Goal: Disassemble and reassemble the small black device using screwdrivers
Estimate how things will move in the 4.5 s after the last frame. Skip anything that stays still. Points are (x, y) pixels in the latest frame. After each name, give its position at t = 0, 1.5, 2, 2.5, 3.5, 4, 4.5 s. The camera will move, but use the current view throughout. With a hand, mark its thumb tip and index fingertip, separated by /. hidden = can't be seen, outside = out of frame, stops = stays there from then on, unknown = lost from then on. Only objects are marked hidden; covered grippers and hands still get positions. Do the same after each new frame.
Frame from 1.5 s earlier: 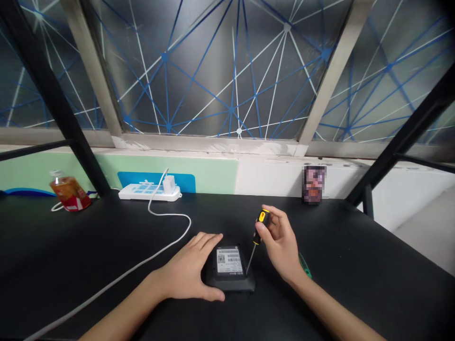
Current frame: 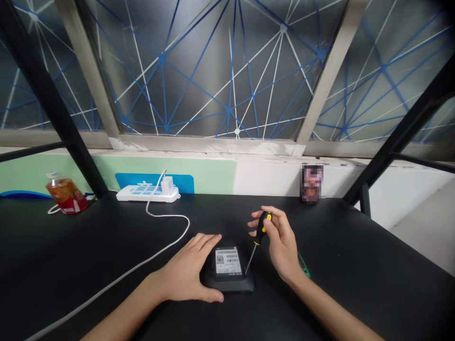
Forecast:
right hand: (266, 218)/(262, 210) (258, 220)/(260, 208) (265, 219)/(261, 209) (255, 222)/(260, 210) (257, 220)/(260, 210) (265, 219)/(262, 210) (259, 224)/(266, 209)

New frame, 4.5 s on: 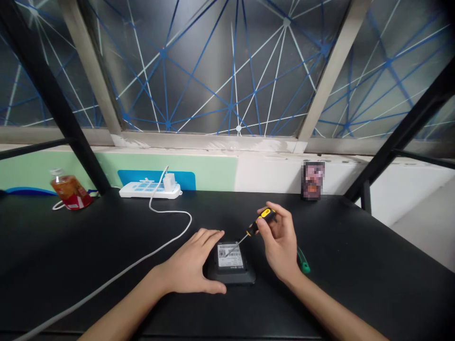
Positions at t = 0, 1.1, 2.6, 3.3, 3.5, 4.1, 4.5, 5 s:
yellow and black screwdriver: (252, 229) (243, 234) stops
right hand: (260, 219)/(267, 205) (251, 226)/(252, 213) (248, 229)/(250, 211) (245, 230)/(247, 217) (247, 229)/(249, 215) (246, 229)/(249, 218) (250, 226)/(250, 213) (248, 228)/(250, 218)

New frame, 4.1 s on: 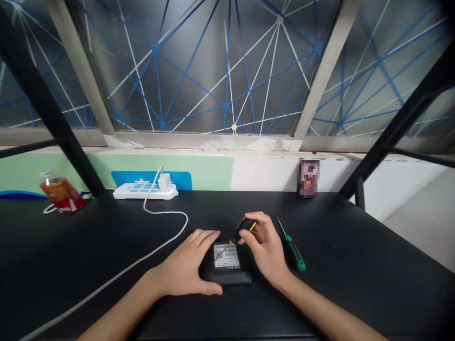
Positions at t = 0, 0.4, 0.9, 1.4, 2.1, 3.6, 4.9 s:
yellow and black screwdriver: (237, 235) (237, 234) (237, 236) (238, 235) (257, 224) (254, 243) (254, 243)
green and black screwdriver: (293, 248) (293, 248) (293, 248) (293, 248) hidden (294, 200) (273, 226)
left hand: (221, 295)/(223, 234) (221, 293)/(223, 234) (220, 293)/(222, 234) (220, 294)/(222, 234) (219, 293)/(222, 233) (218, 291)/(221, 230) (215, 283)/(216, 228)
right hand: (242, 229)/(245, 217) (246, 225)/(246, 212) (244, 227)/(246, 217) (248, 226)/(245, 213) (256, 208)/(259, 197) (304, 198)/(303, 193) (281, 214)/(276, 207)

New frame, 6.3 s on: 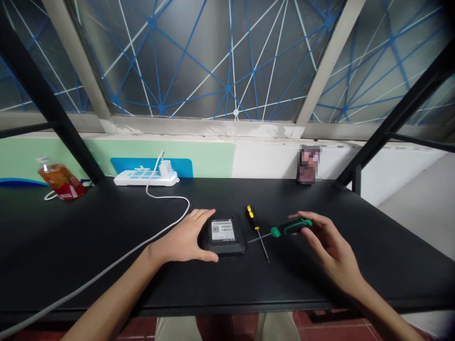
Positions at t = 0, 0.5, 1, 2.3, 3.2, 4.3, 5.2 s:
green and black screwdriver: (286, 229) (285, 231) (277, 201) (259, 198) (289, 212) hidden (278, 220)
right hand: (305, 231)/(300, 216) (302, 231)/(298, 219) (291, 193)/(285, 186) (267, 193)/(267, 187) (294, 220)/(306, 221) (233, 211)/(236, 212) (229, 214)/(232, 214)

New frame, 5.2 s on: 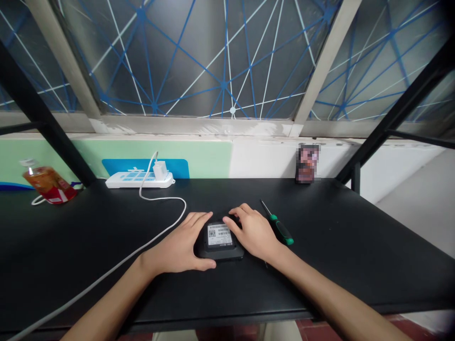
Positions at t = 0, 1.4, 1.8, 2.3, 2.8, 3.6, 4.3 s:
left hand: (212, 264)/(215, 215) (210, 276)/(220, 219) (209, 273)/(219, 219) (208, 274)/(218, 219) (207, 266)/(215, 218) (206, 269)/(212, 225) (205, 272)/(210, 226)
right hand: (226, 217)/(230, 216) (220, 203)/(233, 223) (224, 207)/(235, 221) (226, 204)/(235, 224) (227, 216)/(229, 218) (233, 268)/(220, 216) (235, 269)/(219, 215)

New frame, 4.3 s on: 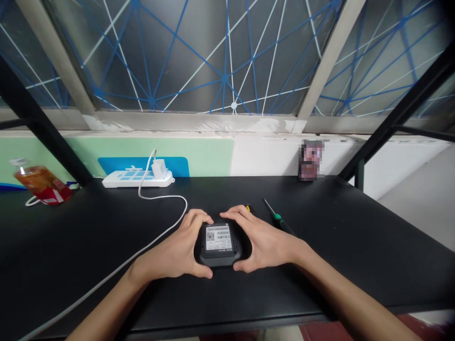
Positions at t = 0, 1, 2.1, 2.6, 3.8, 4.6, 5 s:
black device cover with white label: (219, 242) (217, 239) (220, 235) (230, 216) stops
device base with green circuit board: hidden hidden hidden (217, 248) (186, 248) (187, 256) (187, 256)
left hand: (207, 274)/(212, 227) (210, 275)/(212, 222) (212, 258)/(214, 208) (211, 274)/(211, 210) (173, 275)/(186, 219) (229, 240)/(232, 195) (224, 235)/(228, 190)
right hand: (239, 271)/(221, 216) (235, 269)/(220, 211) (234, 267)/(223, 205) (241, 242)/(237, 189) stops

